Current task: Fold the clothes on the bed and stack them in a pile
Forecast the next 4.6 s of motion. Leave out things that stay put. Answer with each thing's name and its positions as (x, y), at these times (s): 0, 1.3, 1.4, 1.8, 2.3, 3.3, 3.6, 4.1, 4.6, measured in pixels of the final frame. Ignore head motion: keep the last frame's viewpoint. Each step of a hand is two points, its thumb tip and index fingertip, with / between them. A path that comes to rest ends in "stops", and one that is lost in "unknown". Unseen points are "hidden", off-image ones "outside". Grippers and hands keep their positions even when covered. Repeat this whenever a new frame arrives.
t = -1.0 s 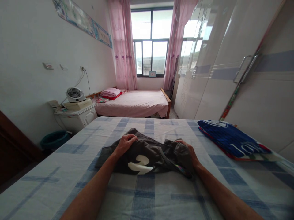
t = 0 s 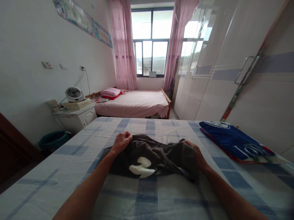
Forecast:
dark grey printed T-shirt: (152, 157) (155, 129) (157, 125) (156, 140) (156, 153) (149, 159) (159, 161) (161, 162) (161, 161)
left hand: (131, 135)/(130, 138) (121, 124)/(122, 126) (122, 125)/(123, 127) (126, 145)/(126, 142) (107, 145)/(108, 146) (110, 144)/(112, 146) (114, 140)/(116, 142) (119, 145)/(120, 147) (110, 143)/(111, 146)
right hand: (183, 146)/(181, 147) (193, 130)/(193, 132) (193, 130)/(193, 132) (191, 146)/(192, 150) (212, 152)/(209, 155) (166, 126)/(166, 128) (179, 131)/(179, 132) (177, 135)/(178, 136) (177, 136)/(177, 136)

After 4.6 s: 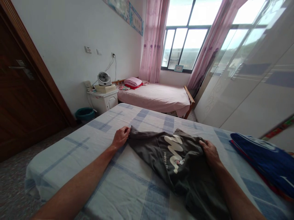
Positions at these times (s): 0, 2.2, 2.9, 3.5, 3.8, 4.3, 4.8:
dark grey printed T-shirt: (177, 160) (183, 106) (177, 138) (178, 144) (178, 144) (174, 143) (173, 142)
right hand: (199, 140)/(198, 140) (239, 98)/(242, 94) (223, 159)/(220, 153) (230, 179)/(225, 171) (228, 180)/(225, 172) (207, 152)/(205, 145) (207, 153)/(209, 147)

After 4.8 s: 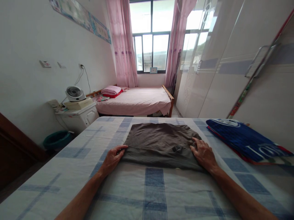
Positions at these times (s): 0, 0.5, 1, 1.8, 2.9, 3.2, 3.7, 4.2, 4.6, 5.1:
dark grey printed T-shirt: (161, 145) (161, 146) (161, 146) (162, 146) (162, 146) (165, 149) (165, 150) (164, 152) (164, 152) (166, 149)
left hand: (126, 150)/(128, 147) (125, 150)/(128, 147) (125, 150)/(128, 148) (128, 153)/(133, 146) (150, 141)/(151, 136) (145, 129)/(145, 128) (140, 125)/(140, 121) (139, 125)/(140, 123) (139, 126)/(140, 125) (132, 133)/(136, 131)
right hand: (192, 145)/(192, 139) (194, 145)/(192, 139) (194, 145)/(193, 140) (186, 147)/(184, 139) (174, 137)/(172, 131) (182, 127)/(182, 127) (185, 126)/(185, 122) (185, 127)/(184, 124) (184, 127)/(184, 126) (196, 132)/(194, 130)

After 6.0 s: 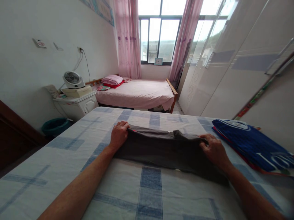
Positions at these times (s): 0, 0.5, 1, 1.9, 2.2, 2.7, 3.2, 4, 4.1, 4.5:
dark grey printed T-shirt: (163, 151) (163, 150) (164, 149) (163, 149) (163, 149) (163, 149) (166, 148) (166, 148) (166, 148) (170, 150)
left hand: (126, 131)/(130, 130) (123, 133)/(128, 131) (123, 130)/(127, 128) (138, 137)/(140, 131) (138, 137)/(139, 130) (127, 139)/(130, 139) (122, 137)/(122, 135) (125, 138)/(125, 136) (125, 136)/(124, 136) (133, 136)/(132, 140)
right hand: (200, 142)/(197, 139) (195, 148)/(193, 144) (199, 149)/(194, 148) (187, 147)/(184, 139) (187, 146)/(185, 138) (187, 146)/(186, 138) (215, 144)/(210, 140) (210, 145)/(205, 139) (211, 145)/(206, 139) (215, 144)/(208, 140)

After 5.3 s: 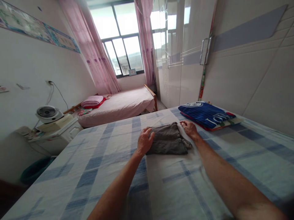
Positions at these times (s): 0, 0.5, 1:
left hand: (153, 133)/(153, 129) (164, 148)/(163, 141) (167, 146)/(167, 147)
right hand: (182, 123)/(179, 123) (172, 128)/(171, 124) (172, 121)/(173, 120)

